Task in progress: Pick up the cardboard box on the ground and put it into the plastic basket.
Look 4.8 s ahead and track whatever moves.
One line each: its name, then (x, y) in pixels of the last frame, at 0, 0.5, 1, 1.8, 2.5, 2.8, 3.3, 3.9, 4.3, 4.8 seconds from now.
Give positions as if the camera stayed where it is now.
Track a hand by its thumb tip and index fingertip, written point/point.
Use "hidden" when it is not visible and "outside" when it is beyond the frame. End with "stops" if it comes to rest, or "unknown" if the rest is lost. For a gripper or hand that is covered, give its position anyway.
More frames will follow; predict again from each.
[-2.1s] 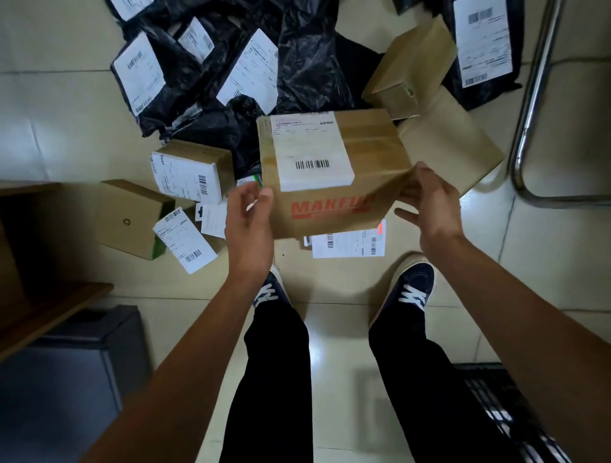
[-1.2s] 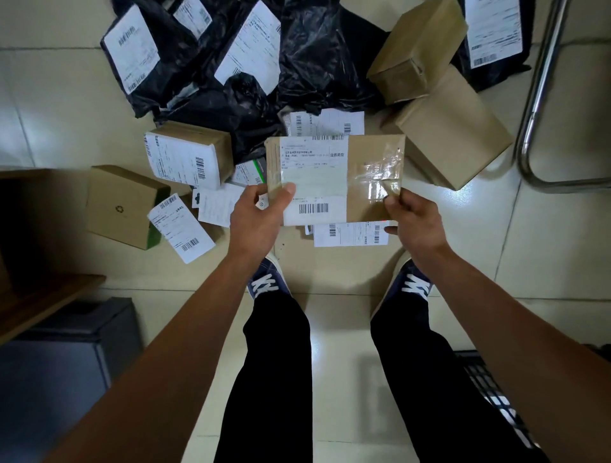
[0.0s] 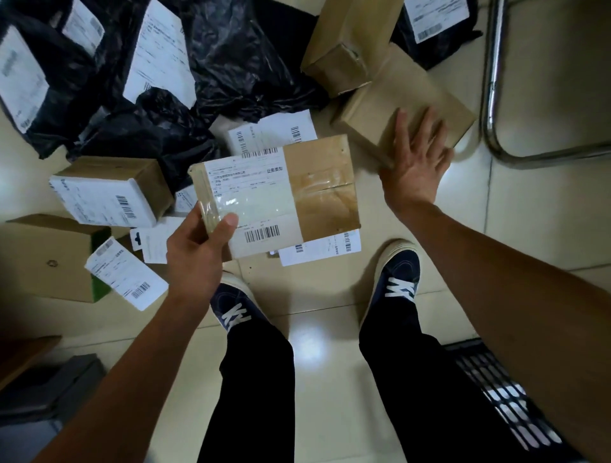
flat taped cardboard box with red lettering: (277, 196) (278, 200) (263, 204) (169, 229) hidden hidden hidden hidden hidden hidden
cardboard box with handwritten mark on its label: (403, 107) (411, 102) (396, 166) (361, 197) hidden hidden hidden hidden hidden hidden
left hand: (230, 218)/(222, 200) (232, 220)/(225, 202) (213, 234)/(207, 211) (101, 270)/(103, 246) unknown
right hand: (383, 172)/(406, 112) (411, 159)/(417, 117) (446, 173)/(436, 163) (419, 227)/(400, 217) (535, 430)/(392, 434) unknown

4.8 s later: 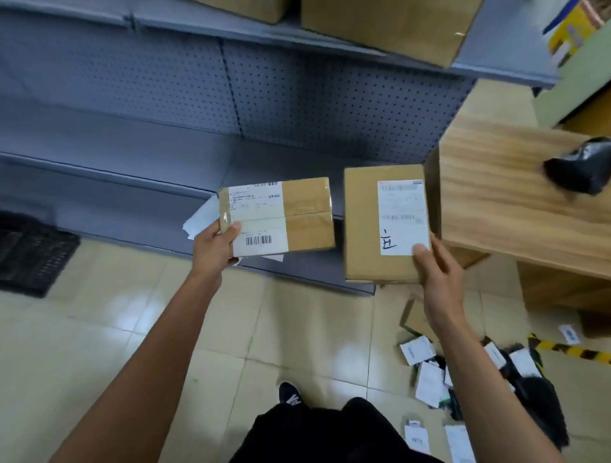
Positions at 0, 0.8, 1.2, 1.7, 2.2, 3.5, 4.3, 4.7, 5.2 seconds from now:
flat taped cardboard box with red lettering: (277, 217) (87, 221) outside outside outside outside outside outside outside
cardboard box with handwritten mark on its label: (386, 223) (181, 163) (12, 205) outside outside outside outside outside outside
left hand: (239, 224)/(241, 218) (39, 249)/(44, 246) outside outside outside outside outside outside outside
right hand: (414, 247)/(420, 232) (213, 167)/(210, 152) (52, 195)/(45, 189) outside outside outside outside outside outside

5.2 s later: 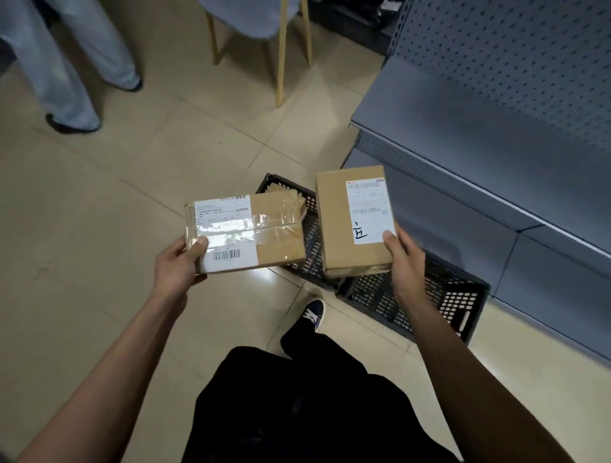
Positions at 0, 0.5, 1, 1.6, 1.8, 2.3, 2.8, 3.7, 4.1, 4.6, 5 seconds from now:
flat taped cardboard box with red lettering: (246, 232) (252, 194) (263, 191) (265, 199) (265, 199) (265, 203) (269, 208) (284, 209) (289, 210) (294, 212) (312, 223)
cardboard box with handwritten mark on its label: (356, 221) (338, 212) (314, 215) (310, 219) (310, 219) (308, 224) (311, 226) hidden hidden hidden hidden
left hand: (204, 239)/(207, 233) (219, 187)/(223, 183) (240, 182)/(242, 180) (243, 192)/(245, 190) (243, 191)/(245, 189) (244, 196)/(246, 195) (249, 200)/(253, 197) (261, 201)/(265, 199) (268, 203)/(270, 202) (272, 206)/(275, 204) (292, 213)/(294, 209)
right hand: (386, 236)/(388, 222) (360, 234)/(371, 231) (331, 238)/(336, 235) (323, 238)/(328, 236) (323, 239)/(328, 236) (319, 237)/(324, 237) (319, 239)/(322, 239) unknown

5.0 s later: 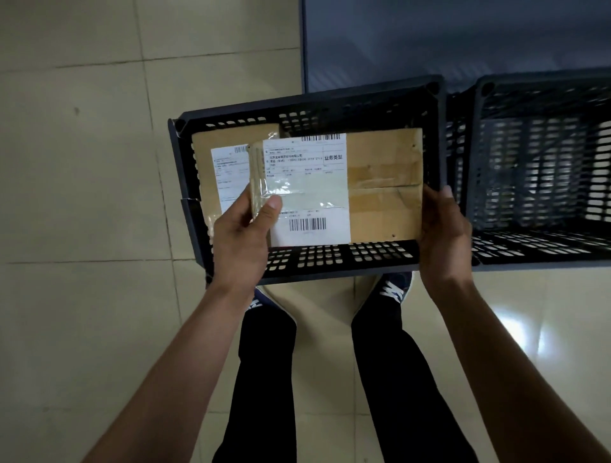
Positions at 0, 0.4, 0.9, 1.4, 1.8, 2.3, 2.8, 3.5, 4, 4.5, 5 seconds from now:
flat taped cardboard box with red lettering: (336, 188) (367, 192) (386, 197) (382, 184) (387, 169) (383, 165) stops
left hand: (276, 199)/(273, 182) (316, 187)/(311, 166) (341, 178)/(329, 166) (350, 151)/(342, 125) (355, 179)/(350, 129) (353, 199)/(358, 171) (352, 204)/(364, 178) (344, 208)/(347, 178) (342, 129)/(346, 76) unknown
right hand: (444, 191)/(411, 185) (427, 208)/(414, 203) (420, 240)/(405, 238) (384, 243)/(382, 236) (383, 221)/(380, 220) (380, 210)/(376, 208) (388, 228)/(396, 199) (406, 217)/(402, 189) (587, 240)/(595, 169) unknown

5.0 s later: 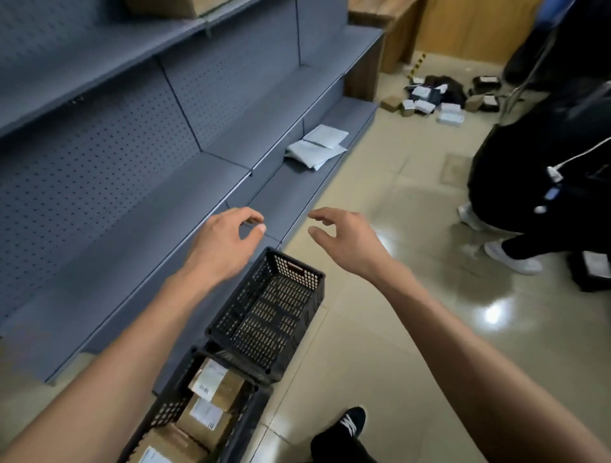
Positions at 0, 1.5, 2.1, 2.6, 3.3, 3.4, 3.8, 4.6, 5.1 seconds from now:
left hand: (260, 225)/(261, 222) (393, 75)/(390, 74) (417, 44)/(415, 40) (412, 18)/(412, 18) (438, 0)/(439, 1) outside (455, 0)/(454, 1) outside outside
right hand: (313, 228)/(309, 215) (433, 78)/(434, 70) (454, 48)/(455, 43) (443, 26)/(444, 24) (466, 9)/(467, 10) (472, 7)/(472, 8) (481, 7)/(481, 10) outside outside

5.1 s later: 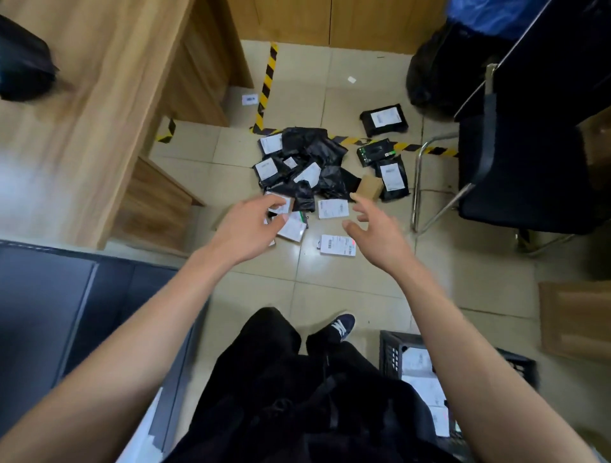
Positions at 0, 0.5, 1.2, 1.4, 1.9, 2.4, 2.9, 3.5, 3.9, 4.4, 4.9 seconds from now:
small brown cardboard box with numbered label: (369, 187) (369, 187) (369, 187) (369, 187) (369, 190) (366, 192) (339, 204) (320, 197) (311, 196) (276, 207) (263, 218)
left hand: (286, 215)/(285, 203) (293, 148)/(294, 144) (344, 165)/(344, 165) (348, 177)/(348, 177) (346, 196)/(347, 195) (348, 200)/(350, 200) (317, 191)/(323, 197) (312, 198)/(312, 200) (309, 204)/(298, 202) (276, 213)/(269, 217) (263, 224)/(261, 226)
right hand: (346, 219)/(354, 192) (345, 154)/(347, 138) (370, 180)/(368, 176) (372, 190)/(371, 187) (367, 192)/(374, 194) (363, 192)/(373, 195) (346, 205)/(352, 188) (338, 206)/(338, 185) (319, 196)/(316, 198) (294, 194)/(296, 196) (281, 206)/(287, 195)

